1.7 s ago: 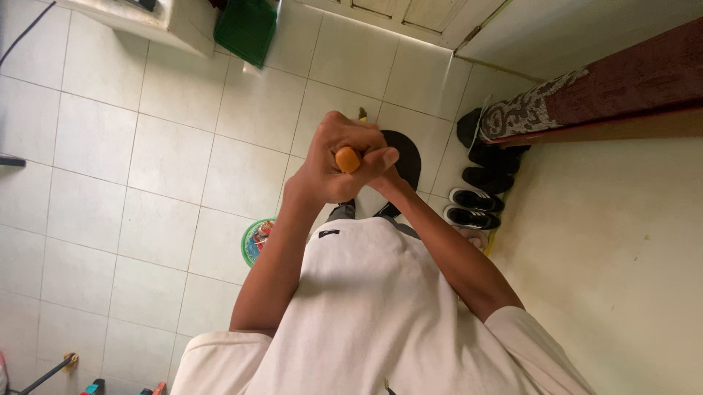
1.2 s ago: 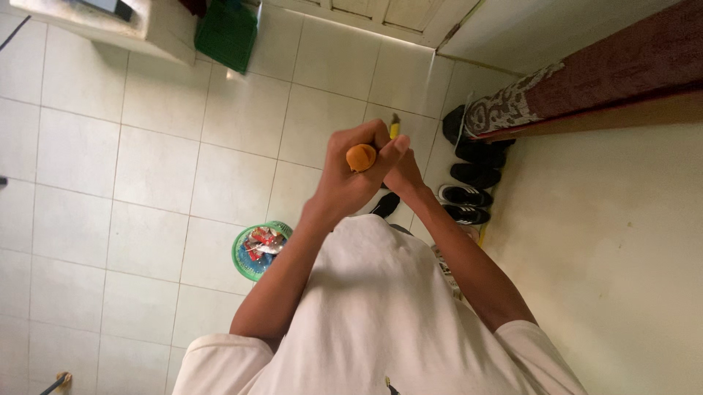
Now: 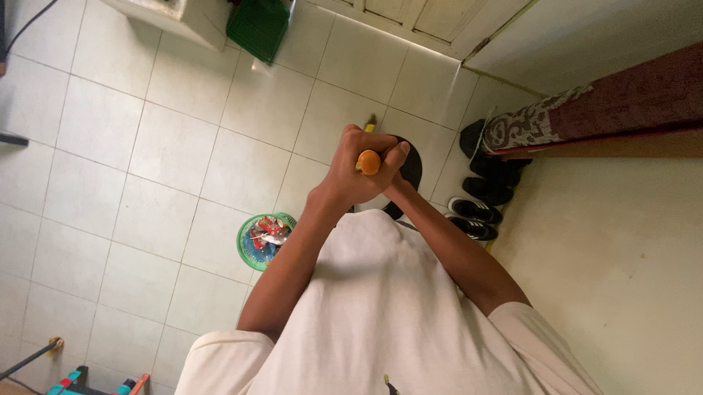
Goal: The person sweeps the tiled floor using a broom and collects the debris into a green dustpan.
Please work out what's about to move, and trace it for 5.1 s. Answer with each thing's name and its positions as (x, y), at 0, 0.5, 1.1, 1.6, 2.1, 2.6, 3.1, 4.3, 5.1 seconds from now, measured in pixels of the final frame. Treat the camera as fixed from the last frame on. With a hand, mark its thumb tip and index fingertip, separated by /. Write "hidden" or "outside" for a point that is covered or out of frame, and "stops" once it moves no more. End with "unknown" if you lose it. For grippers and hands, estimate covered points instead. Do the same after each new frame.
yellow broom with orange-capped handle: (370, 157) (362, 151) (403, 131) (433, 114) (439, 87) (439, 64) (392, 69) (449, 47) (477, 35)
left hand: (403, 149)/(380, 167) (409, 144)/(378, 165) (399, 105)/(391, 121) (434, 98)/(411, 112) (455, 52)/(449, 66) (477, 22)/(466, 40) (402, 23)/(393, 55) (460, 15)/(445, 47) outside/(492, 25)
right hand: (356, 152)/(361, 158) (356, 143)/(352, 141) (400, 131)/(403, 118) (419, 118)/(431, 123) (423, 95)/(419, 90) (413, 83)/(411, 85) (377, 90)/(374, 92) (435, 68)/(439, 73) (449, 58)/(457, 64)

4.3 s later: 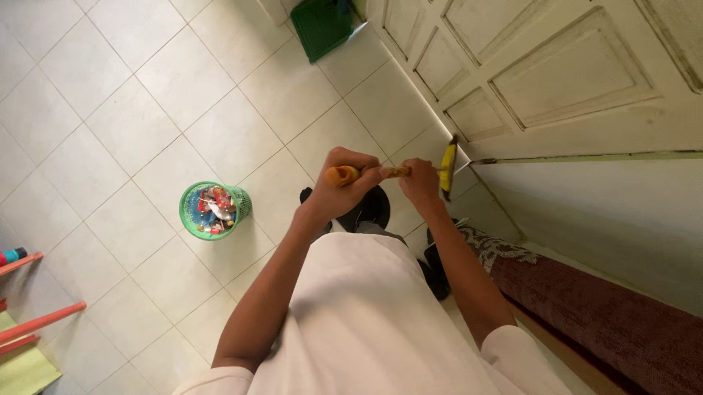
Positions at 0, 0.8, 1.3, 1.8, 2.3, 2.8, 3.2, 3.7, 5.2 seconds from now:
yellow broom with orange-capped handle: (402, 171) (436, 174) (412, 155) (430, 134) (456, 132) (436, 97) (418, 77) (378, 57) (392, 74)
left hand: (384, 170)/(359, 186) (445, 175)/(421, 186) (426, 162)/(413, 177) (443, 129)/(417, 141) (467, 102)/(441, 117) (445, 52)/(434, 59) (421, 29)/(400, 49) (374, 8)/(359, 32) (388, 24)/(365, 43)
right hand: (403, 171)/(405, 177) (422, 169)/(428, 177) (394, 152)/(399, 151) (417, 149)/(417, 143) (436, 148)/(445, 158) (420, 115)/(427, 127) (406, 102)/(414, 109) (374, 81)/(377, 85) (386, 95)/(395, 99)

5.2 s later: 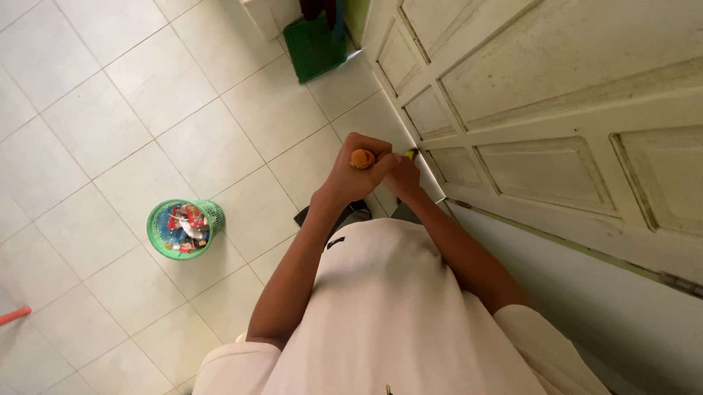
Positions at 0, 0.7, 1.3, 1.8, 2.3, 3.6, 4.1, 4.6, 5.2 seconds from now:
yellow broom with orange-capped handle: (389, 165) (371, 156) (381, 166) (432, 210) (454, 239) (441, 217) (439, 204) (433, 189) (421, 167)
left hand: (395, 156)/(371, 168) (383, 163)/(364, 175) (390, 173)/(372, 194) (452, 209)/(429, 221) (481, 244)/(467, 255) (465, 227)/(446, 241) (468, 217)/(449, 232) (465, 206)/(459, 216) (467, 193)/(455, 209)
right hand: (378, 164)/(387, 166) (361, 150)/(368, 153) (370, 167)/(373, 165) (408, 204)/(414, 207) (438, 236)/(438, 237) (422, 206)/(422, 215) (412, 195)/(417, 195) (409, 184)/(409, 182) (397, 159)/(396, 166)

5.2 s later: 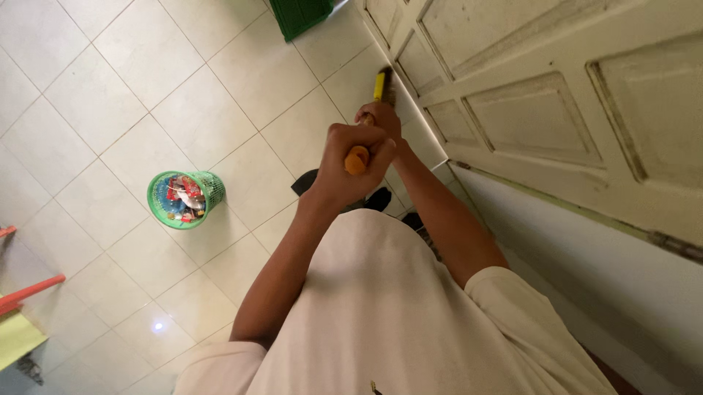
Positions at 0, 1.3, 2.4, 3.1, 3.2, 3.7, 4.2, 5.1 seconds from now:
yellow broom with orange-capped handle: (368, 121) (318, 100) (279, 59) (265, 37) (273, 32) (279, 11) (273, 34) (255, 81)
left hand: (388, 144)/(376, 164) (289, 68)/(273, 95) (273, 2)/(257, 44) outside/(212, 51) outside/(215, 45) outside/(230, 14) (224, 6)/(229, 42) (200, 48)/(215, 69)
right hand: (359, 116)/(359, 123) (334, 114)/(332, 105) (290, 86)/(294, 87) (282, 64)/(286, 53) (296, 59)/(295, 46) (307, 28)/(302, 16) (293, 45)/(298, 46) (271, 90)/(273, 91)

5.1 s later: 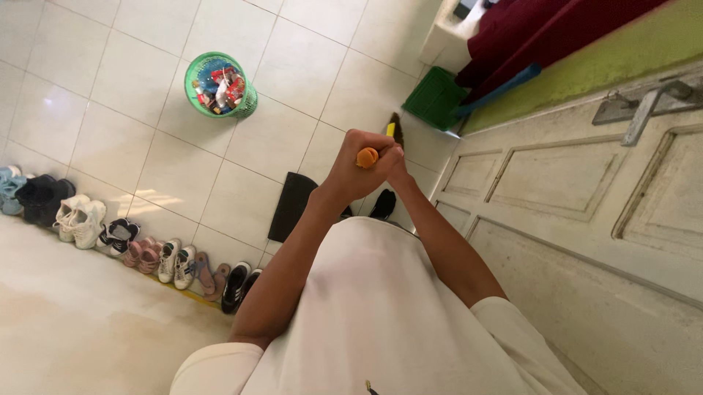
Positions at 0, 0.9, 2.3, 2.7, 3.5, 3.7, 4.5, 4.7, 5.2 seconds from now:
yellow broom with orange-capped handle: (380, 153) (370, 153) (302, 128) (309, 103) (313, 56) (308, 52) (354, 88) (354, 95) (359, 107)
left hand: (398, 150)/(388, 161) (374, 140)/(352, 162) (278, 89)/(268, 119) (290, 49)/(284, 80) outside (300, 17)/(256, 3) (371, 96)/(349, 108) (364, 106)/(352, 116) (365, 125)/(355, 134)
right hand: (371, 147)/(371, 148) (368, 156)/(373, 155) (321, 139)/(318, 135) (323, 118)/(324, 120) (319, 70)/(305, 59) (308, 61)/(299, 62) (308, 4)/(333, 15) outside/(341, 12) (335, 18)/(362, 26)

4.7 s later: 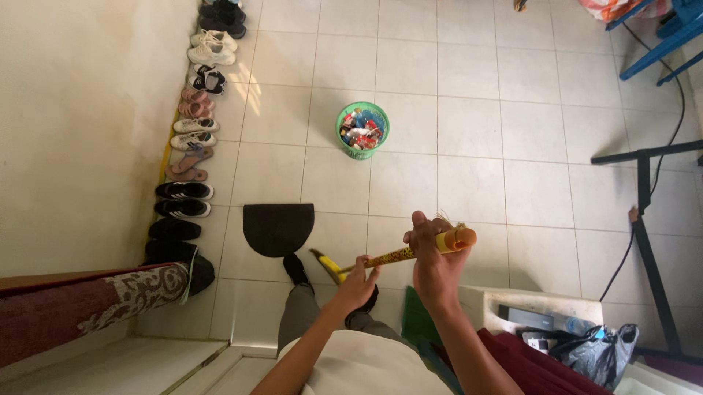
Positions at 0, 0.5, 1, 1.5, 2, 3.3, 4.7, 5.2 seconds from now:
yellow broom with orange-capped handle: (379, 260) (375, 264) (385, 267) (393, 264) (397, 250) (359, 216) (361, 197) (335, 170)
left hand: (380, 265)/(369, 256) (367, 269)/(358, 262) (378, 272)/(370, 259) (392, 268)/(386, 257) (402, 264)/(402, 247) (354, 228)/(355, 214) (366, 223)/(374, 211) (344, 185)/(345, 176)
right hand: (420, 219)/(421, 241) (422, 231)/(426, 253) (415, 244)/(420, 270) (410, 239)/(416, 273) (390, 237)/(400, 255) (406, 195)/(394, 216) (341, 182)/(352, 201) (338, 142)/(353, 128)

